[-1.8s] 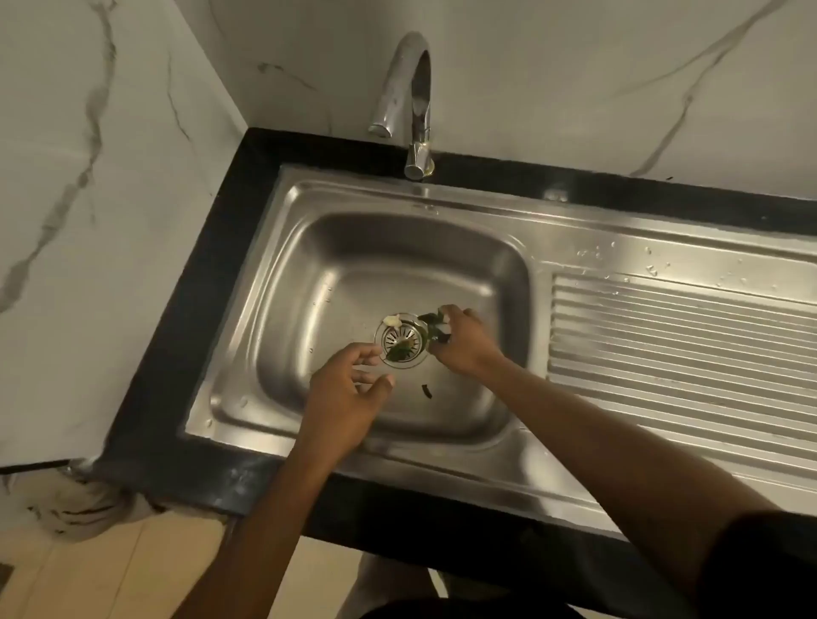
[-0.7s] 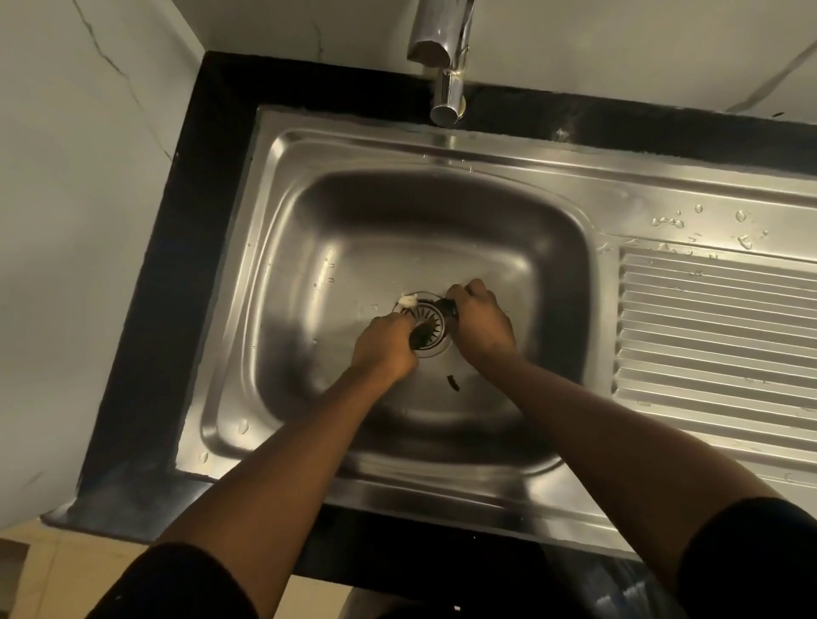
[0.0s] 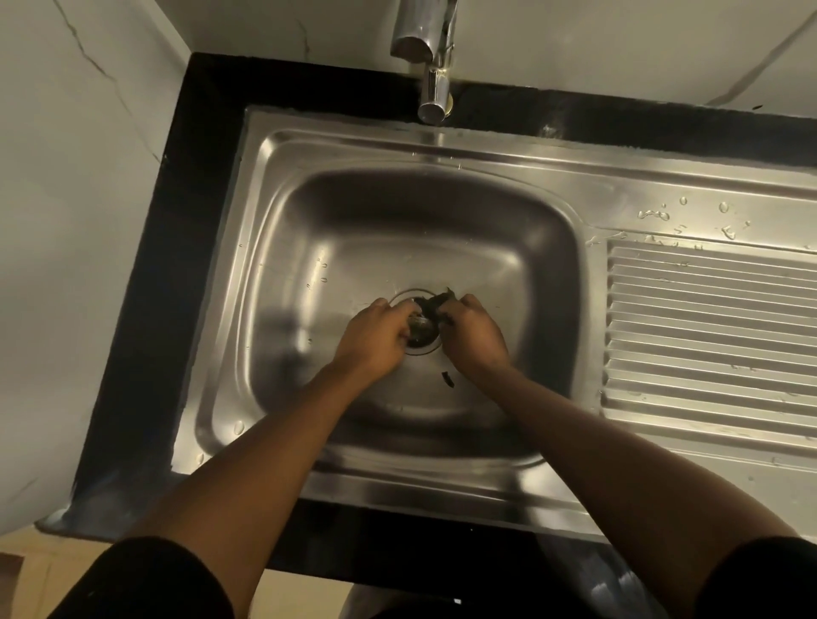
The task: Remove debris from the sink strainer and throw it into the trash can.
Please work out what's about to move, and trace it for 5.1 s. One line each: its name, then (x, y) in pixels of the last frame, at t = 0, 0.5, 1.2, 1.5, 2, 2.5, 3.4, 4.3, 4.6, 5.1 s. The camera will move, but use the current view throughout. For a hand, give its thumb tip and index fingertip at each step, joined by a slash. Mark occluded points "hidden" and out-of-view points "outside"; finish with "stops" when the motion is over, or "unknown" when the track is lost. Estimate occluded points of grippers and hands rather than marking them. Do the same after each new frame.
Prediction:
round metal sink strainer: (421, 324) (427, 314) (470, 251) (518, 198) (558, 135) stops
clump of green leaves: (434, 304) (422, 290) (456, 308) (456, 308) (456, 308) (456, 308) (428, 303) (464, 302) (472, 313) (431, 387)
small yellow-green leaf: hidden hidden hidden hidden hidden (443, 290) hidden hidden (420, 305) (365, 417)
left hand: (403, 335)/(417, 306) (417, 324)/(410, 293) (436, 263)/(430, 251) (484, 203)/(481, 196) (522, 146)/(518, 131) (480, 163)/(490, 153) (409, 316)/(423, 280) (404, 318)/(413, 313) (418, 319)/(419, 307) (374, 401)/(374, 402)
right hand: (449, 323)/(436, 315) (459, 301)/(446, 316) (494, 253)/(489, 242) (548, 201)/(552, 193) (595, 147)/(585, 140) (608, 156)/(602, 144) (439, 310)/(436, 291) (471, 314)/(474, 310) (473, 332)/(477, 328) (445, 405)/(443, 390)

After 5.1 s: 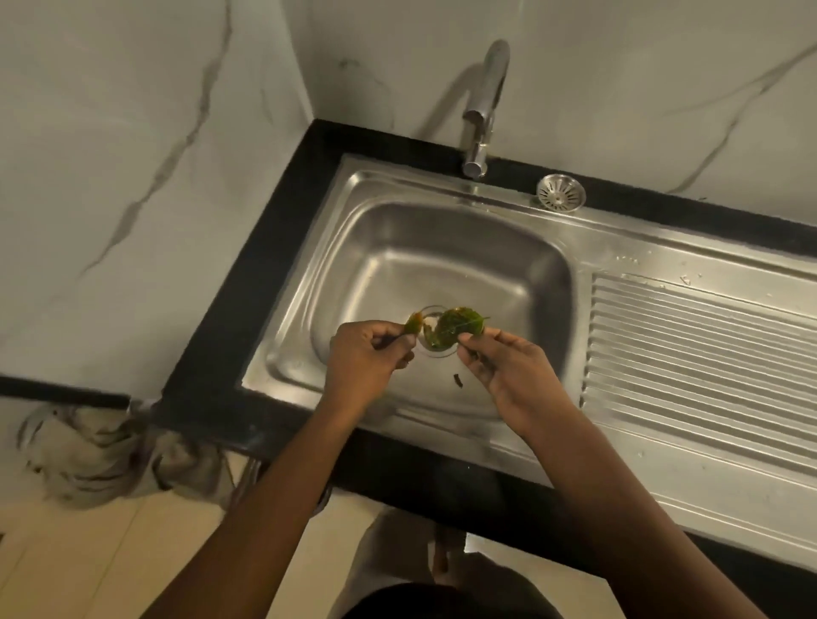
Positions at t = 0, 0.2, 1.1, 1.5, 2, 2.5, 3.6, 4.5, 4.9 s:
clump of green leaves: (457, 325) (424, 364) (254, 527) (276, 489) (254, 499) hidden hidden hidden hidden
small yellow-green leaf: (414, 324) (370, 364) (217, 571) (244, 518) hidden hidden hidden hidden hidden
dark ragged leaf scrap: (483, 333) (483, 333) (483, 333) (483, 333) (483, 333) (483, 333) hidden (464, 345) (462, 361)
left hand: (412, 338)/(415, 333) (378, 371)/(385, 370) (239, 579)/(235, 580) (254, 526)/(258, 521) (221, 511)/(223, 499) (163, 559)/(166, 537) (402, 380)/(401, 356) (420, 340)/(433, 315) (438, 344)/(450, 325)
right hand: (464, 341)/(464, 334) (439, 379)/(436, 372) (265, 535)/(267, 523) (281, 490)/(281, 487) (265, 479)/(259, 477) (198, 544)/(180, 536) (473, 357)/(465, 341) (475, 345)/(466, 338) (475, 351)/(468, 353)

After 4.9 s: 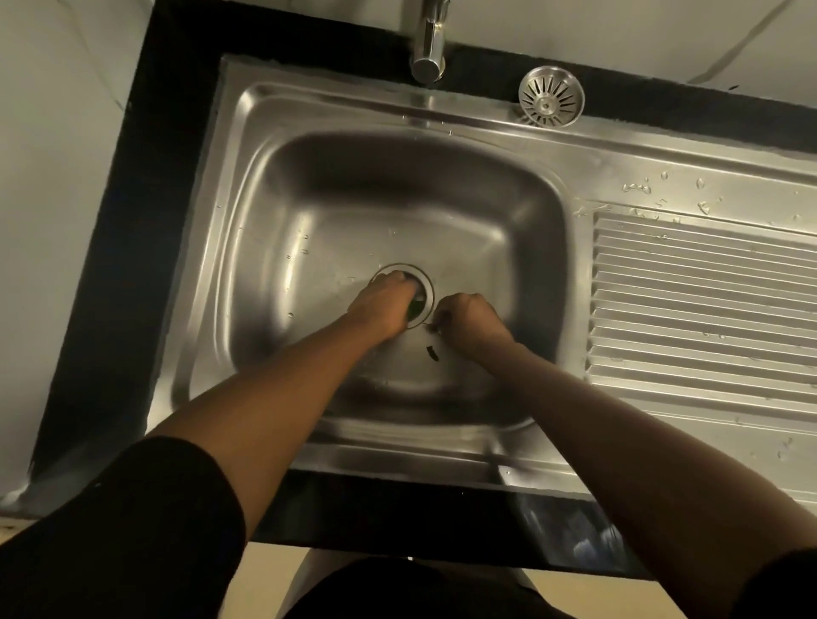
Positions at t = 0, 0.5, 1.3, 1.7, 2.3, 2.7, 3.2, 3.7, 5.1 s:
broad green leaf: (415, 308) (411, 303) (406, 294) (379, 324) (363, 366) (366, 377) (367, 387) (341, 436) (179, 565)
dark ragged leaf scrap: (433, 327) (423, 372) (440, 337) (421, 361) (437, 315) (423, 336) (424, 352) (409, 315) hidden
small dark stem piece: (433, 354) (433, 354) (433, 354) (433, 354) (433, 354) (429, 342) (430, 356) (413, 320) hidden
left hand: (402, 317)/(414, 289) (410, 318)/(408, 305) (396, 290)/(402, 282) (367, 318)/(374, 312) (350, 362)/(355, 356) (352, 374)/(356, 366) (354, 388)/(357, 379) (321, 444)/(321, 435) (169, 588)/(156, 595)
right hand: (448, 321)/(440, 323) (429, 362)/(428, 351) (453, 326)/(448, 322) (428, 357)/(439, 353) (460, 317)/(449, 322) (438, 343)/(434, 333) (444, 351)/(440, 344) (427, 315)/(424, 315) (217, 535)/(208, 539)

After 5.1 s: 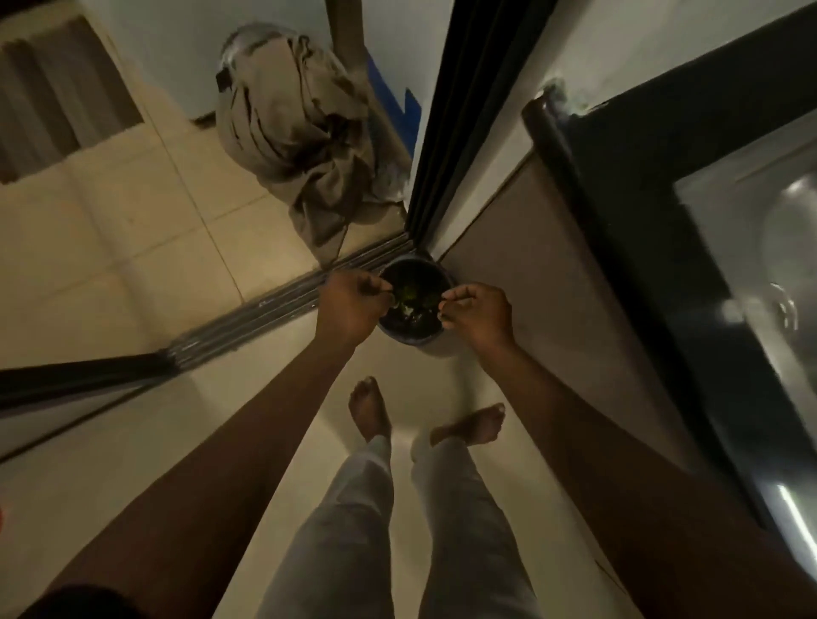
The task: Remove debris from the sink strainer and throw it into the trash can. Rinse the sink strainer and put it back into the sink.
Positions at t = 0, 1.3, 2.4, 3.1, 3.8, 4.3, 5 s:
left hand: (391, 301)/(390, 294) (430, 303)/(433, 291) outside outside outside outside outside
right hand: (443, 309)/(445, 304) (460, 318)/(456, 302) outside outside outside outside outside

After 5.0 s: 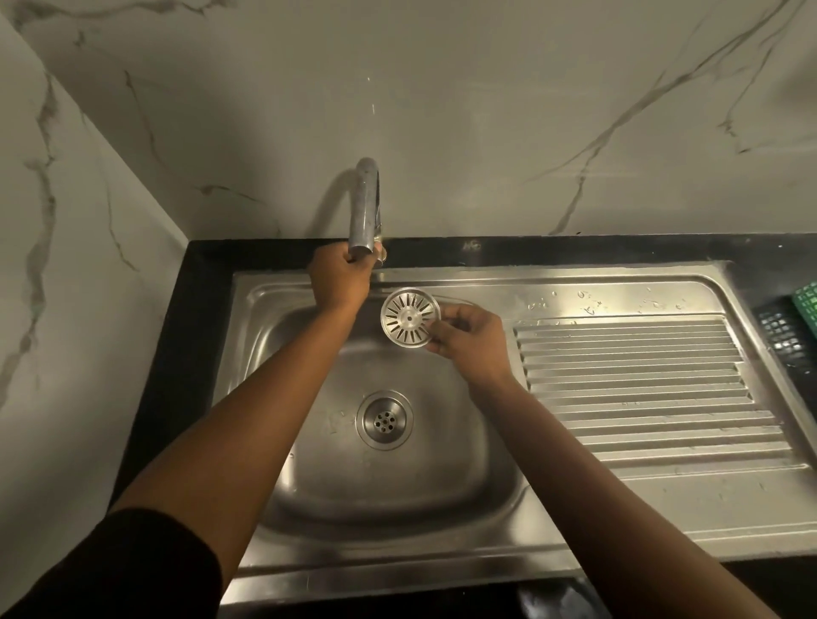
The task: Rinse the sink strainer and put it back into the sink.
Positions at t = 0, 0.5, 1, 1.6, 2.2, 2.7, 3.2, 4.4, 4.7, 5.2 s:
round metal sink strainer: (410, 318) (392, 322) (359, 345) (389, 317) (345, 320) (383, 312) (353, 316) (397, 359) (397, 360) (385, 390)
left hand: (380, 242)/(370, 262) (357, 280)/(361, 279) (335, 355)/(335, 357) (362, 320)/(363, 322) (319, 332)/(317, 331) (354, 324)/(351, 316) (325, 321)/(323, 317) (358, 279)/(365, 248) (360, 303)/(366, 269) (359, 392)/(360, 394)
right hand: (431, 325)/(428, 318) (413, 328)/(409, 325) (389, 339)/(376, 350) (421, 316)/(413, 309) (375, 306)/(366, 303) (413, 309)/(409, 305) (383, 303)/(377, 294) (422, 370)/(424, 369) (423, 371)/(424, 369) (415, 399)/(414, 394)

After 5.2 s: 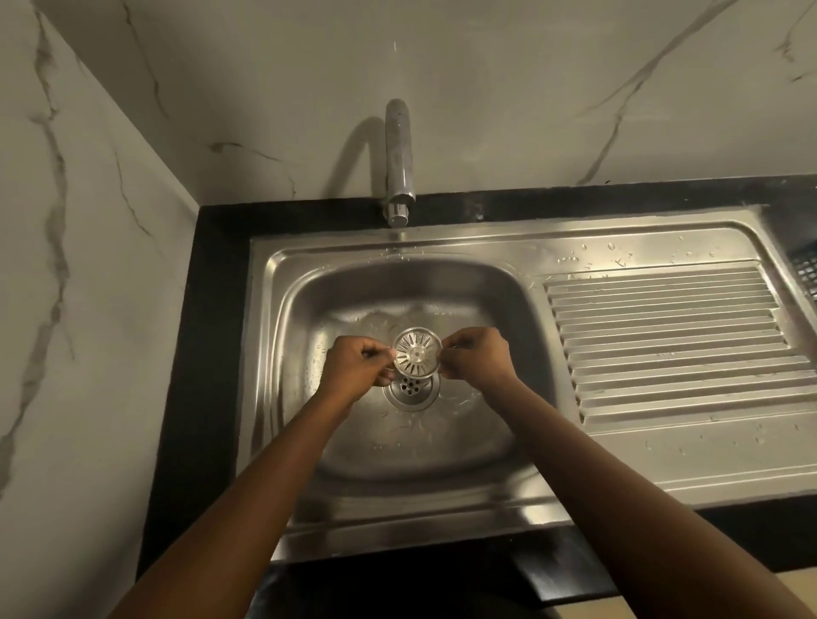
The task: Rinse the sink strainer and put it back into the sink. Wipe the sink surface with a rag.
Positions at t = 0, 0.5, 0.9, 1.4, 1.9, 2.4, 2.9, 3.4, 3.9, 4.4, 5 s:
round metal sink strainer: (416, 352) (411, 382) (411, 382) (417, 385) stops
left hand: (390, 355)/(391, 357) (388, 384)/(391, 383) (387, 388)/(391, 388) (390, 382)/(392, 383) (403, 371)/(408, 370) (448, 395)/(452, 388) (625, 454)/(631, 452) outside outside outside outside
right hand: (447, 359)/(446, 355) (441, 390)/(431, 383) (436, 386)/(429, 377) (440, 380)/(432, 372) (454, 381)/(444, 371) (488, 403)/(479, 385) (688, 477)/(678, 461) outside outside outside outside

